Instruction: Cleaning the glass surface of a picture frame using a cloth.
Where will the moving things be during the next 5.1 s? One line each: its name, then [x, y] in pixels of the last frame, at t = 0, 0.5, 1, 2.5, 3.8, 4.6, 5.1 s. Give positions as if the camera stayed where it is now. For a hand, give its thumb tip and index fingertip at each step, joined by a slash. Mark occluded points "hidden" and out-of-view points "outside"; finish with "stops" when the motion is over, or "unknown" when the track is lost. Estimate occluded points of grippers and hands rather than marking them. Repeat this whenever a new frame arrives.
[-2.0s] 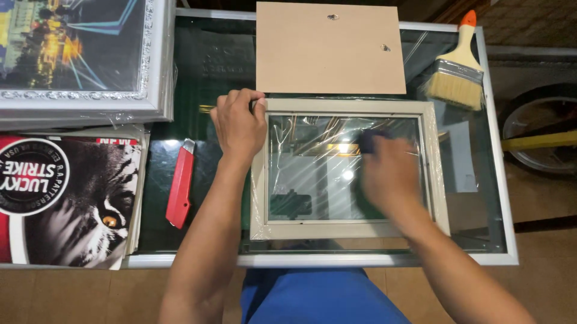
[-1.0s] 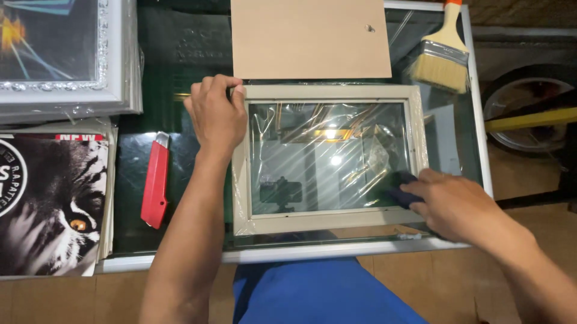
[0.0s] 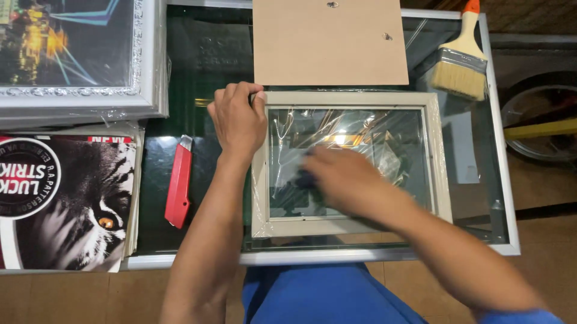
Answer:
dark blue cloth: [307, 178] [397, 122] [359, 127] [401, 116] [282, 152] [277, 120] [283, 128]
right hand: [318, 181]/[305, 166] [396, 140]/[404, 127] [363, 143]/[365, 129] [399, 130]/[407, 118] [287, 170]/[292, 153] [283, 143]/[274, 135] [296, 151]/[286, 117]

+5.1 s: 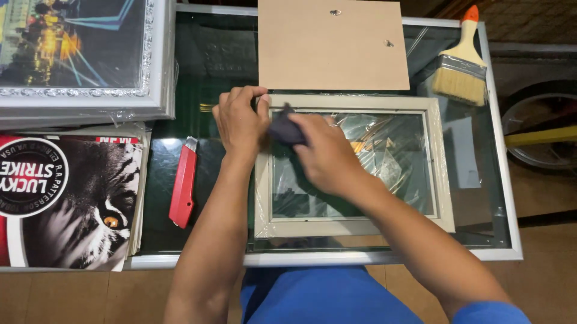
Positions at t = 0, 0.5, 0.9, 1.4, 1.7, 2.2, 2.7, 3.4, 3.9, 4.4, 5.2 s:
dark blue cloth: [286, 128] [275, 118] [274, 123] [325, 128] [390, 129] [415, 186] [393, 130] [430, 186] [283, 200] [347, 132] [275, 113]
right hand: [298, 150]/[289, 118] [283, 140]/[276, 116] [287, 139]/[276, 113] [344, 141]/[335, 115] [407, 145]/[399, 122] [438, 198]/[425, 171] [387, 149]/[399, 130] [444, 201]/[432, 194] [298, 211]/[289, 203] [346, 155]/[350, 127] [280, 126]/[275, 113]

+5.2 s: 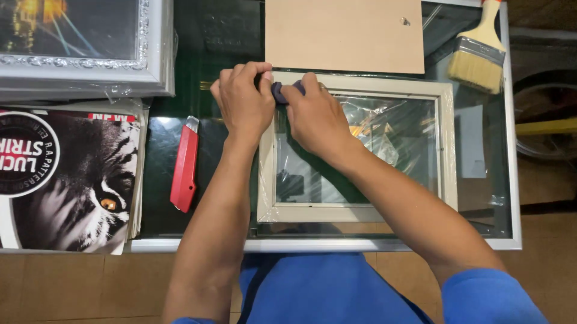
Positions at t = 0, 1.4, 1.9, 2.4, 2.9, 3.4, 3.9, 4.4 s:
dark blue cloth: [285, 93] [304, 124] [282, 137] [455, 145] [432, 147] [287, 88] [323, 99] [415, 101]
cream picture frame with glass: [358, 147] [358, 151] [359, 150] [362, 146] [371, 159] [351, 155] [349, 151] [350, 149]
left hand: [269, 76]/[269, 72] [274, 79]/[271, 72] [276, 77]/[272, 71] [275, 77]/[268, 71] [317, 88]/[306, 65] [294, 111]/[261, 71] [333, 120]/[317, 100] [412, 124]/[408, 101]
right hand: [290, 107]/[285, 93] [307, 144]/[305, 119] [285, 157]/[284, 127] [453, 131]/[457, 122] [425, 136]/[450, 118] [438, 117]/[452, 103] [434, 112]/[443, 95] [435, 113]/[442, 94]

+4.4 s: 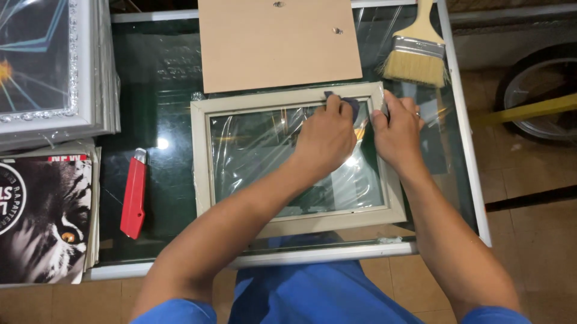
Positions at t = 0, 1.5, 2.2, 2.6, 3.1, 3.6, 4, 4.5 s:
dark blue cloth: [345, 106] [333, 178] [246, 167] [352, 132] [223, 123] [210, 179] [340, 127] [318, 137]
cream picture frame with glass: [296, 160] [299, 163] [266, 165] [285, 163] stops
left hand: [347, 129]/[339, 106] [346, 199]/[346, 205] [249, 171]/[234, 148] [195, 111]/[192, 100] stops
right hand: [374, 114]/[381, 93] [374, 116]/[383, 96] [285, 174]/[303, 113] [342, 136]/[356, 114] [222, 139]/[223, 124] [217, 196]/[203, 182] [334, 138]/[346, 125] [302, 128]/[315, 112]

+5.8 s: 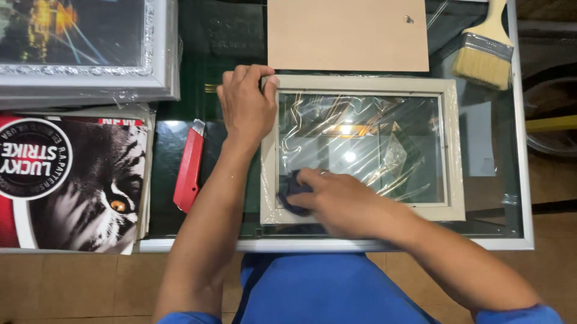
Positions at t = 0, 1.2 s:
dark blue cloth: [292, 191] [347, 119]
right hand: [318, 209]/[293, 201] [342, 140]/[340, 130]

